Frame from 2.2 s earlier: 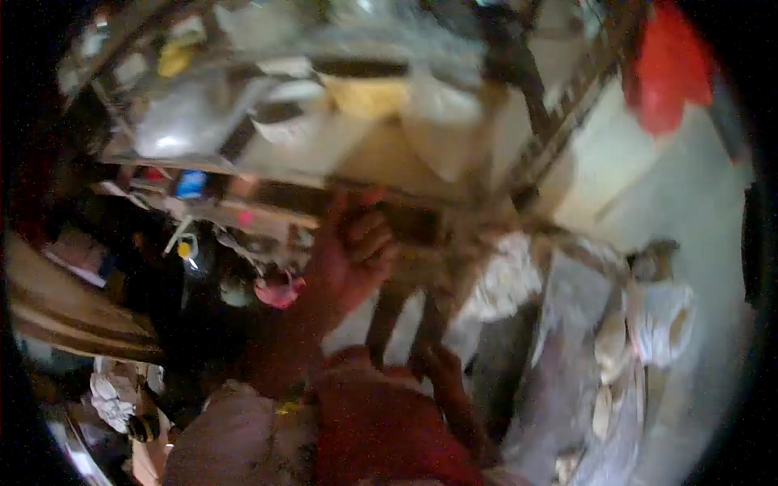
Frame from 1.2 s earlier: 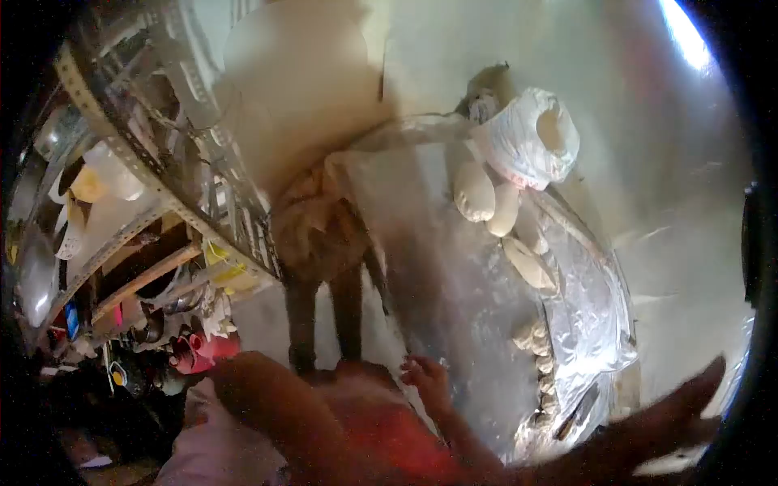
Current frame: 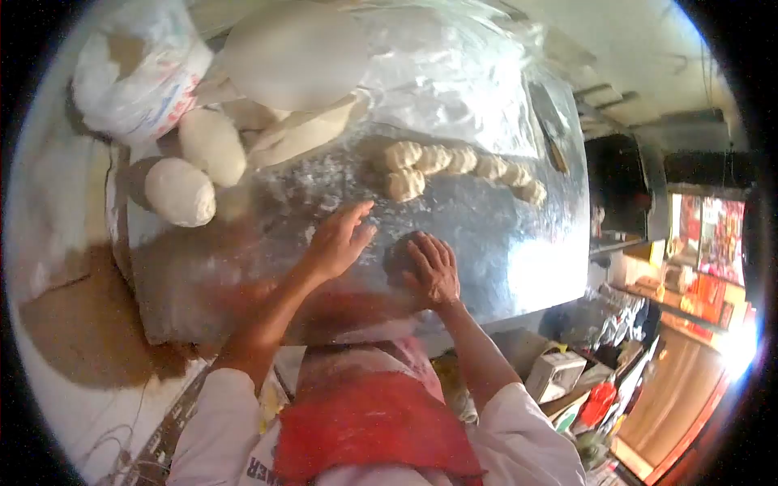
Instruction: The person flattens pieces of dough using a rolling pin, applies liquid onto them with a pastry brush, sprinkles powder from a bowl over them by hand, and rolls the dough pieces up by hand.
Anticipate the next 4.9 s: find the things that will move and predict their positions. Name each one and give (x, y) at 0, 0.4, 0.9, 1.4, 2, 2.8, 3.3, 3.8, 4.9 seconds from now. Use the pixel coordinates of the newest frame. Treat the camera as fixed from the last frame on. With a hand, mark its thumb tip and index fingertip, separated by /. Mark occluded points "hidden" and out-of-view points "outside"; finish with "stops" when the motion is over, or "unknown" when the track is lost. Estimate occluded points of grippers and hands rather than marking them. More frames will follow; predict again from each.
wooden rolling pin: hidden hidden hidden hidden hidden hidden hidden (315, 477) (333, 447)
small dough piece: (402, 156) (402, 156) (409, 169) (417, 182) (425, 159) stops
small dough piece: (432, 158) (432, 158) (437, 156) (450, 192) stops
left hand: (370, 231)/(368, 201) (425, 186)/(408, 162) (449, 181)/(444, 144) (468, 224)/(469, 203) (381, 354)/(366, 341) (301, 477)/(289, 469) outside outside unknown
right hand: (407, 270)/(411, 242) (411, 266)/(415, 241) (493, 270)/(504, 251) (493, 265)/(507, 244) (493, 267)/(504, 246) (421, 307)/(426, 295) (375, 412)/(368, 404) outside (362, 456)/(366, 451)

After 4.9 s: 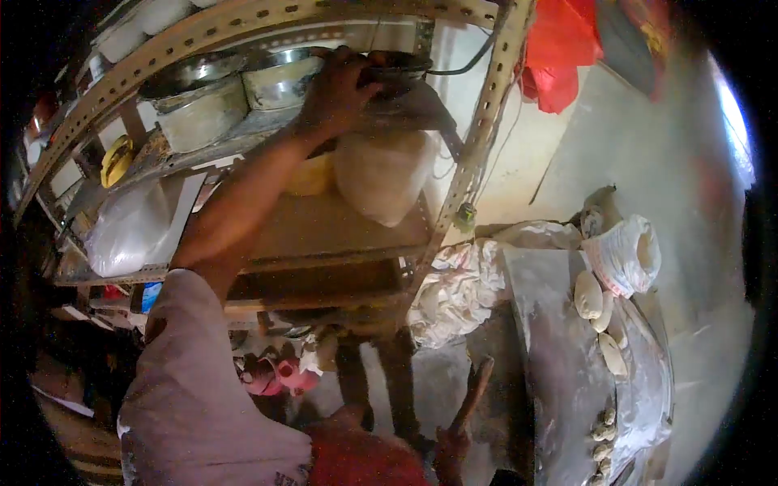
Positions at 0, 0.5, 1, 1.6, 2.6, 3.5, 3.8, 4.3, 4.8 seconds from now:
wooden rolling pin: (469, 401) (456, 383) (464, 418) outside outside outside outside (573, 445) (568, 443)
metal bowl with brushes: (389, 70) (355, 97) (475, 302) (594, 451) (625, 470) (634, 459) stops
large oval dough lump: (587, 295) (587, 295) (587, 295) (587, 295) (587, 295) (587, 295) (587, 295) (586, 295) (606, 299)
left hand: (376, 86)/(376, 63) (329, 132)/(324, 103) (410, 320)/(419, 305) (565, 452)/(576, 451) (616, 471)/(620, 468) (591, 420)/(603, 400) (560, 416)/(570, 398) (594, 298)/(577, 279) (608, 296)/(606, 281)
right hand: (440, 429)/(445, 433) (431, 415)/(437, 418) (442, 446)/(447, 445) outside outside outside outside (571, 459)/(578, 461) (569, 463)/(577, 464)

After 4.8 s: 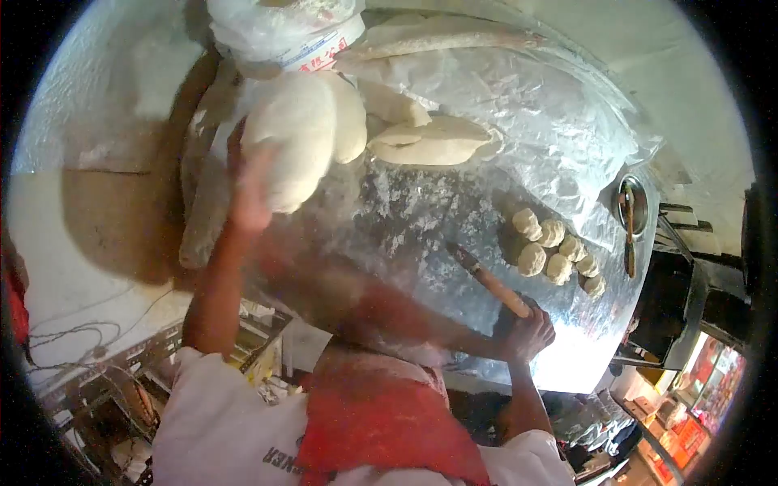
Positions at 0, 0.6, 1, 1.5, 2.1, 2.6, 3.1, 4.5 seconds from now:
wooden rolling pin: (498, 289) (509, 298) (524, 286) (526, 300) (525, 298) (504, 273) (510, 276) (523, 313)
large oval dough lump: (289, 140) (368, 110) stops
small dough piece: (526, 224) (530, 226) (440, 263) (430, 274) (294, 216) (194, 203) (199, 200) (430, 315)
left hand: (273, 154)/(255, 126) (517, 244)/(541, 240) (451, 278)/(469, 255) (435, 293)/(444, 275) (296, 228)/(290, 206) (201, 204)/(193, 202) (209, 201)/(204, 191) (487, 283)/(476, 254)
right hand: (521, 318)/(536, 307) (519, 320)/(537, 308) (535, 307)/(549, 297) (536, 323)/(550, 315) (539, 321)/(552, 316) (515, 292)/(526, 291) (519, 299)/(536, 294) (531, 342)/(543, 330)

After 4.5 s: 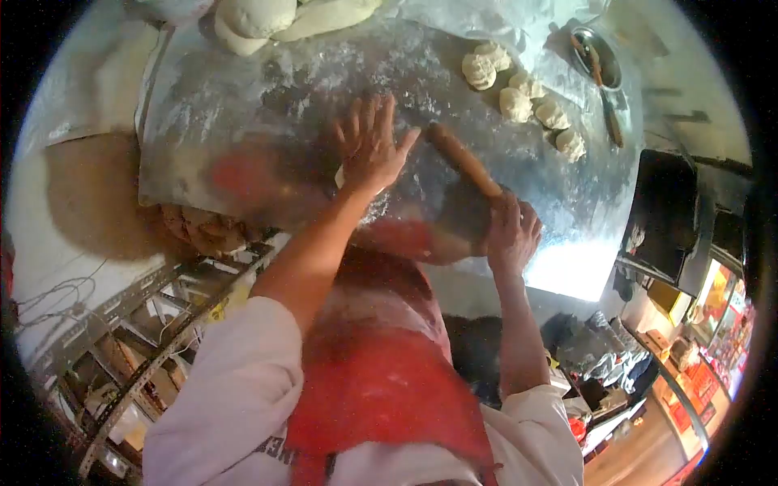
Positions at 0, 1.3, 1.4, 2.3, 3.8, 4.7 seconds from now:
wooden rolling pin: (477, 174) (386, 179) (384, 203) (395, 202) (489, 156) (507, 169)
small dough piece: (345, 174) (366, 156) (366, 156) (366, 156) (284, 117) (283, 124)
small dough piece: (478, 70) (478, 70) (478, 70) (478, 70) (478, 70) (384, 155)
left hand: (411, 130)/(389, 99) (359, 159)/(343, 111) (356, 207)/(338, 155) (372, 236)/(357, 185) (308, 153)/(313, 126) (392, 168)/(384, 131)
right hand: (496, 212)/(508, 194) (410, 194)/(437, 162) (403, 215)/(434, 182) (405, 219)/(419, 186) (470, 163)/(485, 139) (504, 176)/(524, 156)

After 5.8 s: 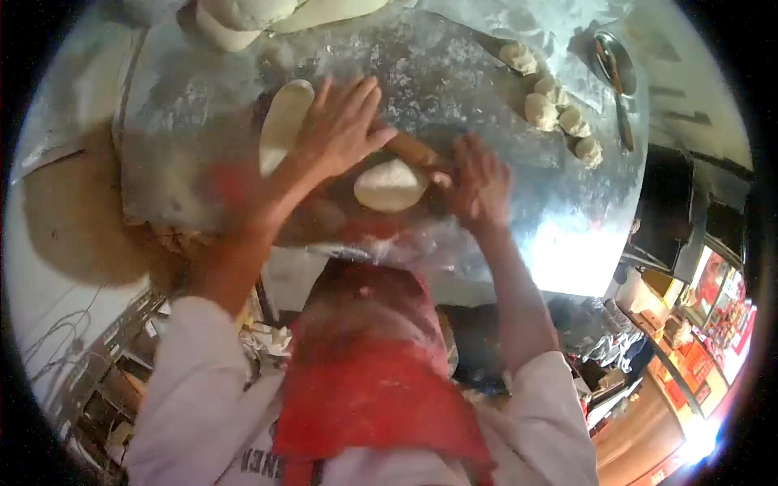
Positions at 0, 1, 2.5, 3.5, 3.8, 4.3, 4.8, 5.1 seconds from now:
wooden rolling pin: (419, 154) (420, 144) (502, 232) (396, 102) (556, 207) (566, 221) (558, 244) (546, 238)
small dough piece: (390, 186) (390, 186) (392, 174) (341, 134) (347, 140) stops
small dough piece: (541, 111) (541, 111) (541, 111) (541, 111) (541, 111) (498, 138) (474, 222) (470, 219)
left hand: (382, 124)/(380, 88) (409, 83)/(397, 42) (411, 144)/(412, 122) (329, 201)/(341, 178) (486, 154)/(511, 136) (504, 143)/(520, 118) (478, 237)/(491, 191) (500, 186)/(489, 146)
right hand: (447, 176)/(459, 145) (460, 122)/(493, 93) (501, 266)/(518, 245) (386, 106)/(386, 88) (547, 219)/(566, 209) (552, 218)/(577, 206) (551, 256)/(567, 237) (541, 256)/(560, 238)

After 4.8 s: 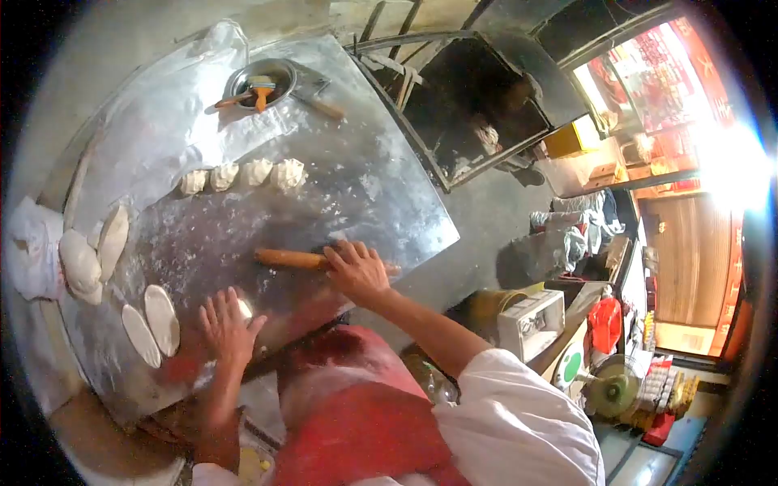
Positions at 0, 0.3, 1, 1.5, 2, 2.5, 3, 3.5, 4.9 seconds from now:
wooden rolling pin: (326, 261) (319, 265) (222, 285) (225, 282) (232, 292) (237, 297) (325, 276) (222, 274) (303, 216)
small dough piece: (242, 311) (239, 312) (218, 298) (218, 298) (218, 298) (218, 298) (229, 294) (206, 302) (175, 290)
small dough piece: (193, 182) (193, 182) (193, 182) (193, 182) (193, 182) (193, 182) (193, 182) (193, 182) (226, 219)
left hand: (260, 315)/(229, 285) (239, 273)/(213, 258) (195, 269)/(177, 249) (199, 255)/(178, 237) (210, 278)/(180, 259) (230, 298)/(196, 274) (214, 272)/(210, 260) (217, 342)/(217, 331) (237, 222)/(218, 198)
right hand: (333, 274)/(327, 250) (332, 280)/(329, 253) (239, 281)/(235, 248) (236, 266)/(243, 225) (253, 285)/(251, 245) (255, 299)/(248, 259) (347, 302)/(339, 276) (225, 279)/(208, 257) (303, 227)/(306, 201)

